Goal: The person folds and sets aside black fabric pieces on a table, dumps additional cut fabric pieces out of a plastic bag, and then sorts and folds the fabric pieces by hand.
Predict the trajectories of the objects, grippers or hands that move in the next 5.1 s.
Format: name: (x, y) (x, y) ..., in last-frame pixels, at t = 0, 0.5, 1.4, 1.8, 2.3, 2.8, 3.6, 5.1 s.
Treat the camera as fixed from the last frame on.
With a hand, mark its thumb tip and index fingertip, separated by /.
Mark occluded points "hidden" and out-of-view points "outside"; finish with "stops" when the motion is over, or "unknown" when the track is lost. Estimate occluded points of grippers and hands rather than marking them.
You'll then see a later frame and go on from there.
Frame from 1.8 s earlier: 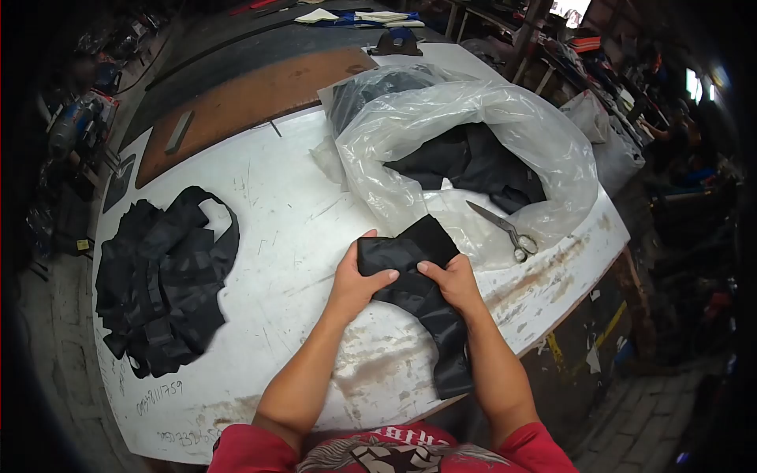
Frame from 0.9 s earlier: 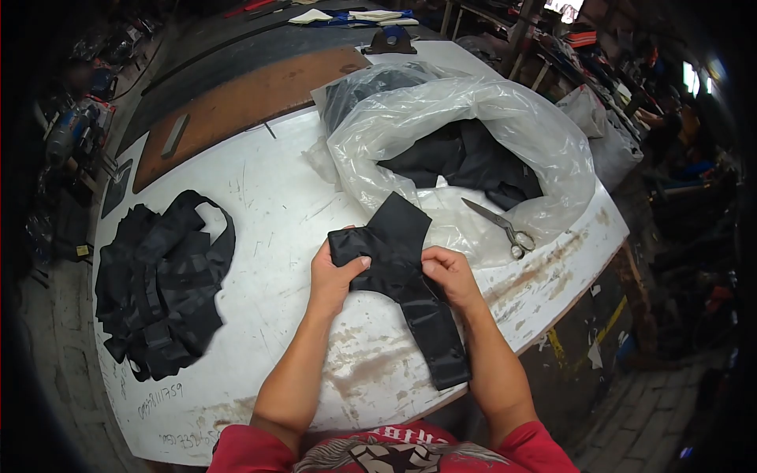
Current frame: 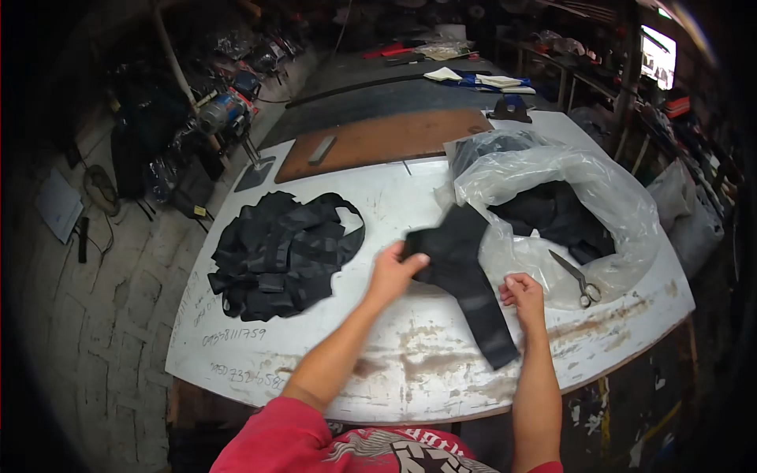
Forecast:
black fabric piece: (455, 263) (278, 241) hidden hidden hidden hidden hidden hidden
black fabric piece: hidden hidden hidden hidden (563, 224) (539, 220) (485, 305) (473, 263)
left hand: (424, 258)/(421, 248) (239, 235)/(203, 229) (495, 318)/(497, 280) (497, 316)/(498, 278) (498, 314)/(498, 279) (495, 308)/(494, 278) (461, 267)/(482, 271) (447, 273)/(456, 253)
right hand: (509, 279)/(506, 280) (505, 282)/(503, 282) (565, 242)/(572, 241) (565, 223)/(579, 228) (564, 234)/(577, 237) (543, 228)/(544, 235) (522, 352)/(523, 336) (460, 315)/(473, 317)

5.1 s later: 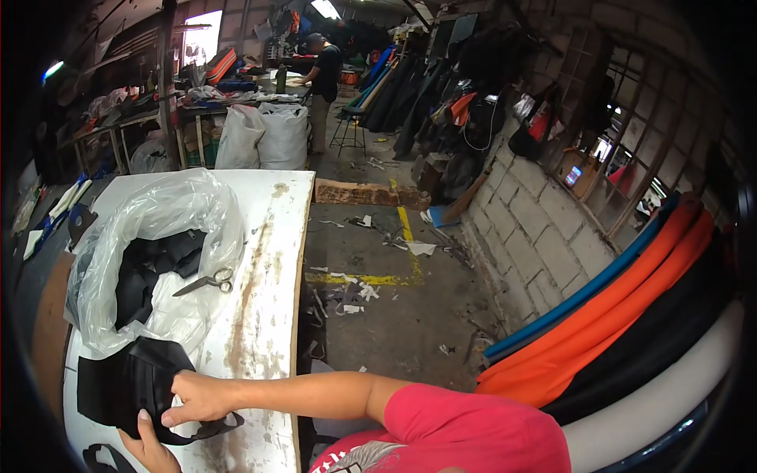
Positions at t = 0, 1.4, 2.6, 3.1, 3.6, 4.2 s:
black fabric piece: (132, 384) (184, 373) (187, 413) (198, 435) (188, 427) (171, 401)
left hand: (136, 410)/(125, 392) (141, 396)/(135, 379) (143, 398)/(122, 372) (140, 405)/(120, 375) (155, 413)/(158, 423) (90, 434)/(83, 420)
right hand: (170, 419)/(178, 407) (178, 360)/(169, 338) (191, 418)/(197, 404) (203, 441)/(204, 428) (210, 418)/(209, 411) (191, 383)/(199, 369)

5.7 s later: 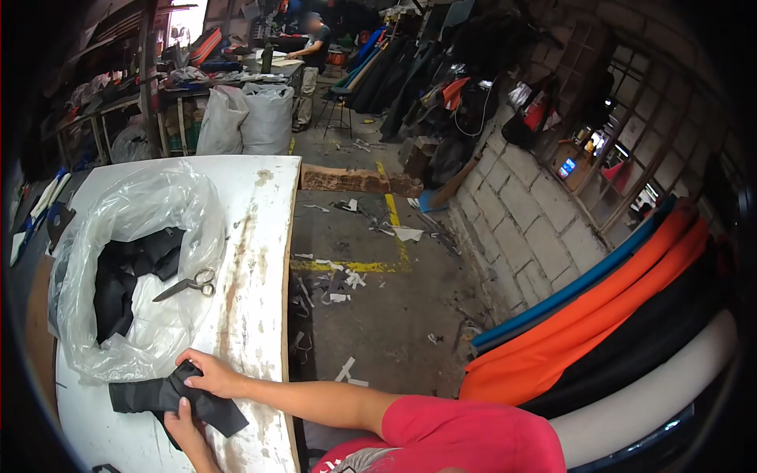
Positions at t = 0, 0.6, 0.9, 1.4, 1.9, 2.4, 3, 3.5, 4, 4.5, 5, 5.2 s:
black fabric piece: (175, 397) (169, 399) (166, 399) (165, 400) (163, 403) (172, 409) (172, 411) (154, 386) (161, 411) (166, 418) (166, 397) (170, 393)
left hand: (181, 397)/(188, 398) (178, 396)/(183, 400) (176, 393)/(185, 401) (172, 394)/(177, 393) (160, 399)/(164, 393) (128, 420)/(123, 413) (138, 419)/(136, 411) (139, 410)/(143, 408) (139, 413)/(137, 407) (146, 414)/(137, 403) (181, 418)/(168, 399) (181, 414)/(178, 411)
right hand: (189, 383)/(177, 363) (192, 389)/(182, 375) (193, 395)/(188, 378) (198, 397)/(189, 383) (197, 408)/(185, 389) (198, 413)/(185, 399) (180, 410)/(174, 402) (166, 386)/(152, 355) (175, 411)/(153, 394) (161, 391)/(157, 385) (162, 372)/(148, 356) (174, 369)/(158, 361)

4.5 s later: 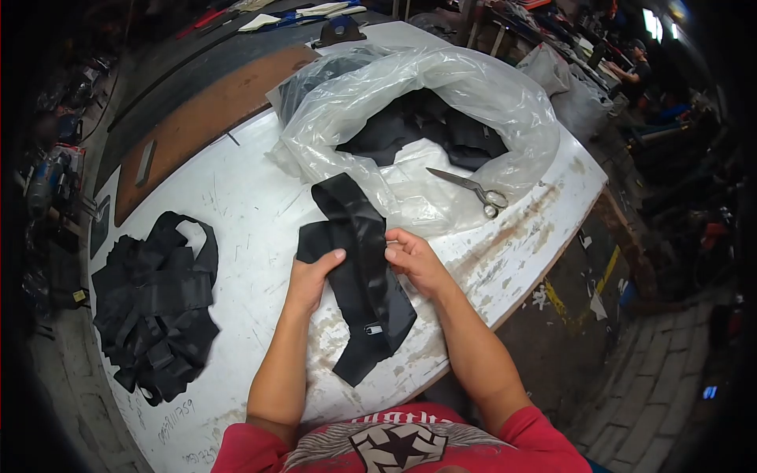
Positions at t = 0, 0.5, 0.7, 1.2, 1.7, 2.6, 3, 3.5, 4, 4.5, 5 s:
black fabric piece: (358, 272) (383, 259) (385, 258) (374, 296) (379, 299) (349, 281) (374, 315) (353, 304) (343, 303) (387, 264) (383, 256)
left hand: (341, 252)/(337, 232) (377, 287)/(379, 260) (372, 279)/(367, 272) (345, 258)/(355, 256) (357, 269)/(364, 262) (307, 250)/(307, 241) (337, 260)/(339, 250) (332, 241)/(333, 230) (313, 230)/(313, 219) (323, 242)/(330, 251) (369, 274)/(370, 263)
right hand: (385, 251)/(382, 241) (407, 239)/(404, 212) (420, 248)/(407, 225) (414, 247)/(400, 244) (381, 261)/(375, 258) (396, 296)/(385, 283) (402, 240)/(385, 263) (368, 296)/(369, 291) (357, 300)/(365, 289) (402, 238)/(387, 237) (401, 246)/(390, 235)

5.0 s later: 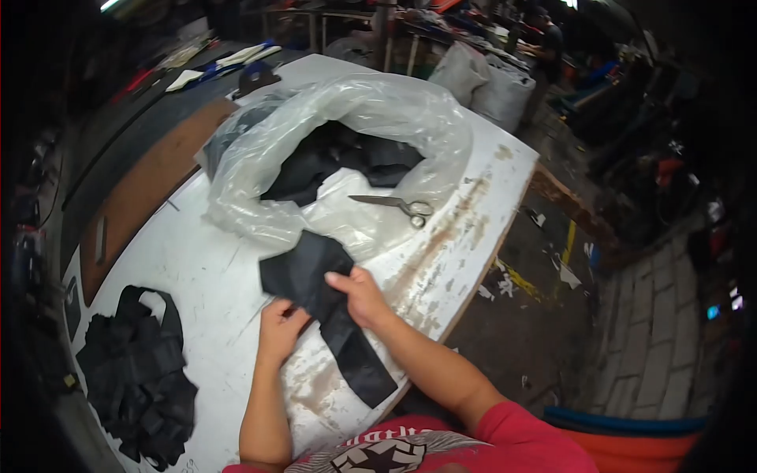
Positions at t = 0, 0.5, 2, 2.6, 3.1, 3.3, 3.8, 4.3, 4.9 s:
black fabric piece: (317, 290) (344, 310) (302, 302) (314, 296) (327, 281) (321, 288) (325, 290) (327, 306) (332, 294)
left hand: (309, 309)/(308, 298) (318, 309)/(297, 272) (283, 302)/(278, 283) (289, 303)/(286, 287) (295, 312)/(271, 267) (298, 302)/(269, 264) (277, 296)/(270, 275) (298, 306)/(300, 288) (303, 311)/(296, 287)
right hand: (330, 277)/(319, 269) (332, 268)/(318, 278) (323, 300)/(314, 285) (329, 278)/(324, 263) (335, 270)/(328, 264) (328, 281)/(321, 272) (329, 288)/(324, 279) (344, 309)/(344, 297) (342, 298)/(339, 289)

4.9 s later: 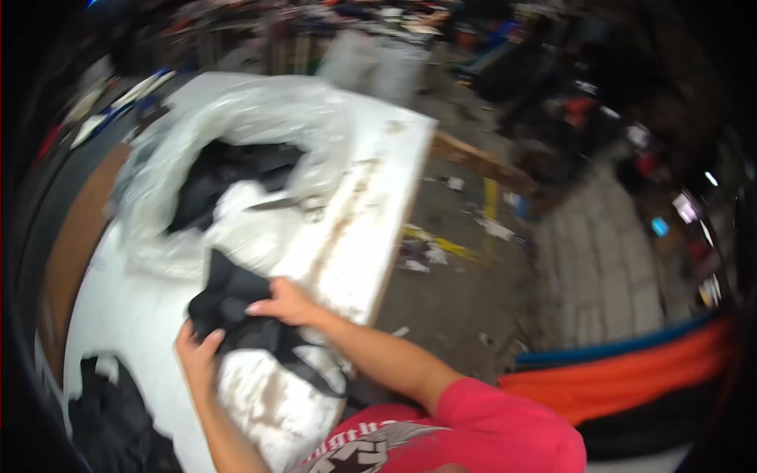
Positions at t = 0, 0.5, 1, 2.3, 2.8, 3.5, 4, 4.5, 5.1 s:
black fabric piece: (242, 310) (237, 315) (238, 320) stops
left hand: (220, 334)/(209, 312) (219, 333)/(210, 315) (219, 331)/(218, 321) (211, 324)/(215, 319) (210, 324)/(214, 318) (211, 324)/(214, 320) (206, 322)/(212, 318) stops
right hand: (251, 311)/(250, 303) (247, 308)/(239, 292) (248, 301)/(241, 278) (248, 315)/(239, 301) (250, 317)/(239, 299) (249, 320)/(236, 298) (249, 325)/(236, 303) (250, 331)/(241, 314) (247, 328)/(240, 318)

